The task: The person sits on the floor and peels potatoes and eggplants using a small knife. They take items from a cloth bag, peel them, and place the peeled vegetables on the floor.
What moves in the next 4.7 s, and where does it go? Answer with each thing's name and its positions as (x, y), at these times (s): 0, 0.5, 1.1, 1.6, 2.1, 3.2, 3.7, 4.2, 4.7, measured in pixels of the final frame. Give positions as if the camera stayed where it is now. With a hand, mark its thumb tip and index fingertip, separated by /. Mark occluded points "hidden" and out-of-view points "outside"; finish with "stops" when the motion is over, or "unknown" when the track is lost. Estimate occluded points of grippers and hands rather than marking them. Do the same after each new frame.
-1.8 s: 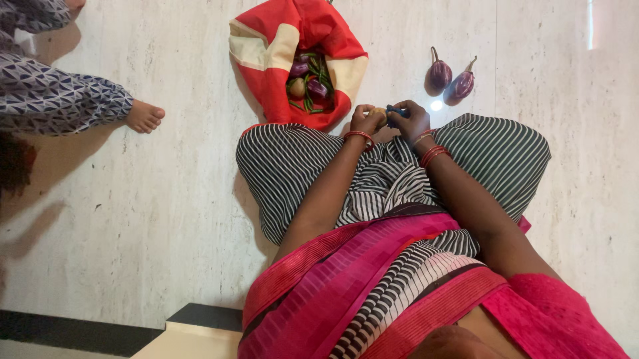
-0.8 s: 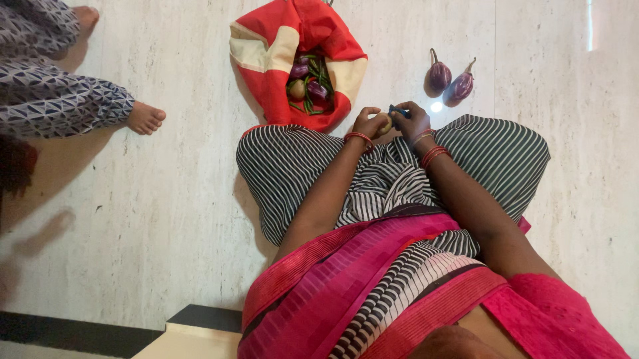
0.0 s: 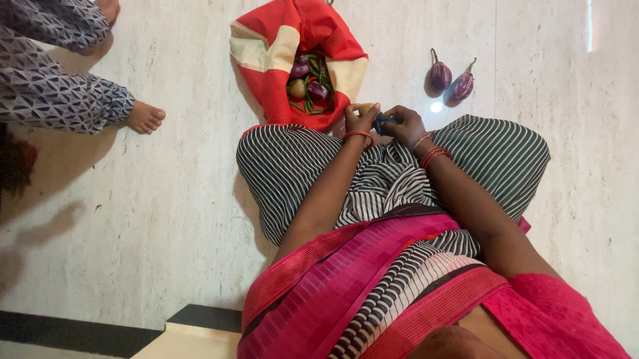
small blue-handled knife: (383, 122) (396, 110) (397, 115) (394, 118) (398, 113) (393, 119) (396, 117) (398, 113) (390, 122)
small round potato: (367, 111) (378, 114) (381, 113) (380, 113) (383, 120) (378, 120) (381, 120) (383, 122) (375, 111)
left hand: (378, 104)/(360, 104) (388, 113)/(378, 103) (379, 106)/(379, 98) (380, 106)/(377, 105) (388, 119)/(384, 112) (382, 107)/(367, 109) (387, 111)/(368, 110) (388, 119)/(385, 111) (373, 107)/(366, 106)
right hand: (385, 124)/(384, 118) (392, 113)/(393, 107) (392, 118)/(392, 110) (392, 120)/(392, 113) (393, 118)/(393, 112) (390, 121)/(389, 115) (392, 119)/(390, 114) (396, 116)/(393, 109) (390, 123)/(387, 116)

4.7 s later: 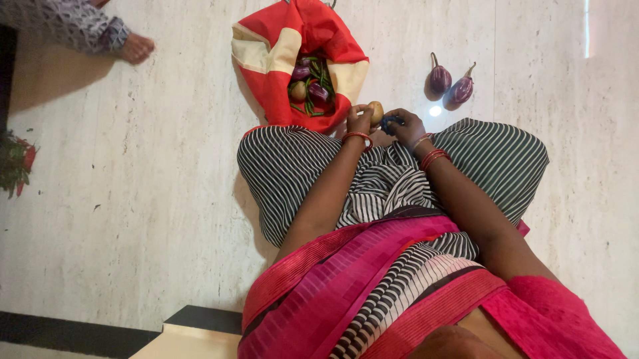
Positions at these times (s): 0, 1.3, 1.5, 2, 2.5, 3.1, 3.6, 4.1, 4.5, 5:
small blue-handled knife: (389, 123) (392, 118) (396, 114) (412, 88) (415, 96) (406, 99) (395, 112) (389, 117) (387, 119) (401, 106)
small round potato: (374, 112) (378, 118) (382, 115) (402, 85) (391, 81) stops
small striped purple eggplant: (318, 93) (318, 93) (318, 93) (320, 95) (321, 96) (302, 90) (380, 119) (370, 114) (366, 108) (384, 120)
left hand: (372, 107)/(366, 107) (386, 118)/(374, 110) (388, 116)/(381, 103) (327, 85)/(325, 82) (337, 89)/(312, 95) (315, 90)/(288, 85) (385, 131)/(375, 107) (382, 121)/(367, 100) (374, 114)/(363, 93) (384, 122)/(387, 100)
right hand: (389, 124)/(386, 117) (382, 131)/(382, 110) (384, 125)/(387, 105) (396, 98)/(410, 75) (404, 92)/(416, 84) (406, 104)/(408, 88) (392, 116)/(392, 104) (384, 121)/(382, 114) (383, 125)/(380, 119) (395, 109)/(399, 98)

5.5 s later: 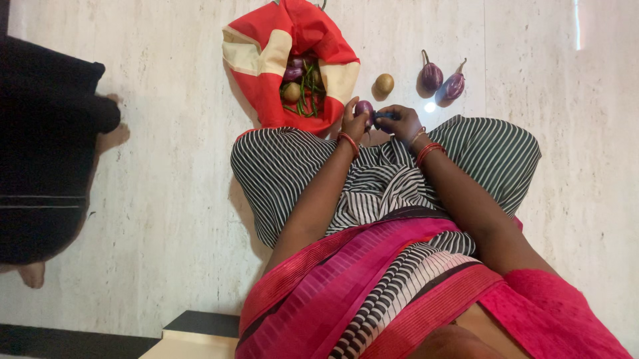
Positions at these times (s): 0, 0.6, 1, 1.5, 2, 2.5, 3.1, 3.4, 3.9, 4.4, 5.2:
small blue-handled knife: (384, 116) (387, 114) (396, 105) (379, 117) (394, 105) (380, 118) (386, 113) (397, 106) (385, 113) stops
small striped purple eggplant: (364, 112) (366, 111) (380, 119) (362, 107) (381, 120) (357, 108) (364, 107) (383, 121) (367, 109) stops
left hand: (366, 113)/(357, 97) (374, 114)/(364, 99) (382, 123)/(379, 101) (364, 102)/(351, 102) (387, 119)/(380, 110) (370, 105)/(353, 103) (372, 108)/(357, 103) (387, 120)/(384, 110) (366, 108)/(359, 104) (376, 113)/(360, 108) (373, 112)/(363, 102)
right hand: (380, 121)/(379, 114) (382, 117)/(382, 110) (391, 108)/(393, 102) (376, 124)/(374, 115) (389, 107)/(391, 100) (377, 122)/(376, 115) (382, 116)/(382, 110) (391, 107)/(392, 101) (381, 115)/(381, 109) stops

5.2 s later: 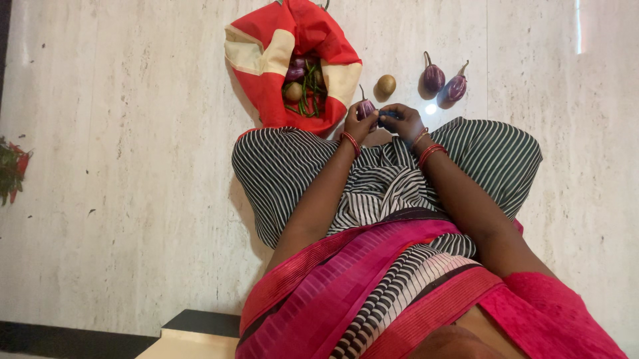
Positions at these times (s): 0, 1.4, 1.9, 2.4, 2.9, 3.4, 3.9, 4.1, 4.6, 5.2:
small striped purple eggplant: (365, 111) (362, 108) (372, 112) (376, 117) (363, 106) (374, 116) (369, 112) (362, 108) (374, 119) (383, 111)
left hand: (375, 113)/(365, 103) (371, 108)/(361, 101) (373, 110)/(367, 104) (385, 123)/(376, 110) (369, 106)/(359, 97) (376, 111)/(373, 102) (376, 113)/(366, 106) (370, 107)/(357, 100) (379, 115)/(374, 108) (374, 107)/(378, 100)

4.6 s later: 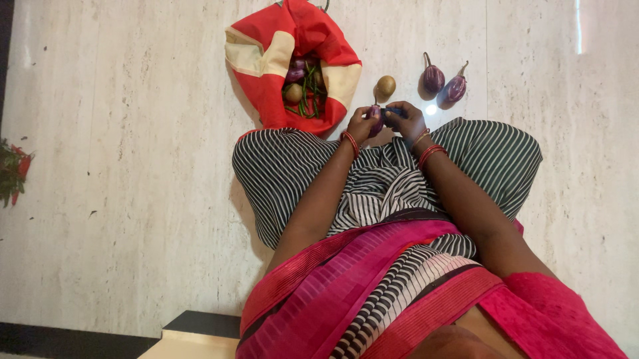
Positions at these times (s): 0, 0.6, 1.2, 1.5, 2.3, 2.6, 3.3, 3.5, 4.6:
small blue-handled knife: (391, 113) (396, 113) hidden hidden (402, 112) (404, 110) (406, 94) (398, 104) (395, 118)
small striped purple eggplant: (374, 119) (383, 111) (460, 57) (452, 66) stops
light brown potato: (294, 93) (294, 93) (294, 93) (294, 93) (294, 94) (302, 95) (323, 84) (377, 109) (377, 122)
left hand: (379, 115)/(374, 108) (374, 107)/(378, 100) (378, 114)/(378, 113) (368, 107)/(369, 104) (313, 92)/(290, 93) (311, 91)/(284, 94) (324, 75)/(321, 78) (373, 98)/(370, 101) (382, 118)/(379, 117)
right hand: (388, 113)/(388, 109) (379, 124)/(385, 101) (450, 66)/(462, 48) (450, 69)/(452, 60) (404, 112)/(398, 103) (405, 110)/(402, 101) (402, 98)/(404, 87) (392, 105)/(391, 97) (388, 120)/(389, 115)

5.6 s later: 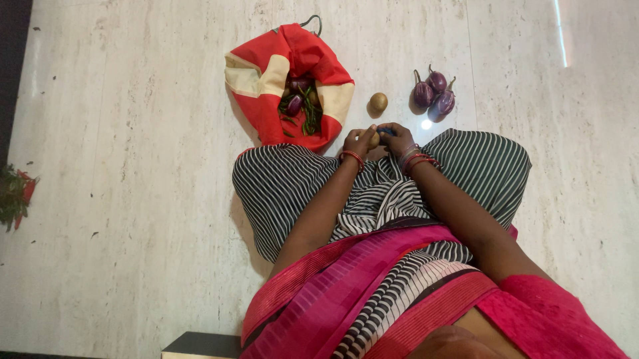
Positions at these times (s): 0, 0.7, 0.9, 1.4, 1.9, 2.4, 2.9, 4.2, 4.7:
light brown potato: (372, 139) (372, 142) (370, 138) (365, 135) (362, 130) (365, 131) (371, 134) (369, 133) (364, 131)
left hand: (374, 127)/(366, 134) (376, 135)/(372, 135) (370, 127)/(365, 125) (371, 133)/(369, 131) (355, 119)/(359, 124) (363, 123)/(359, 126) (371, 130)/(370, 128) (376, 130)/(366, 120) (368, 129)/(358, 125)

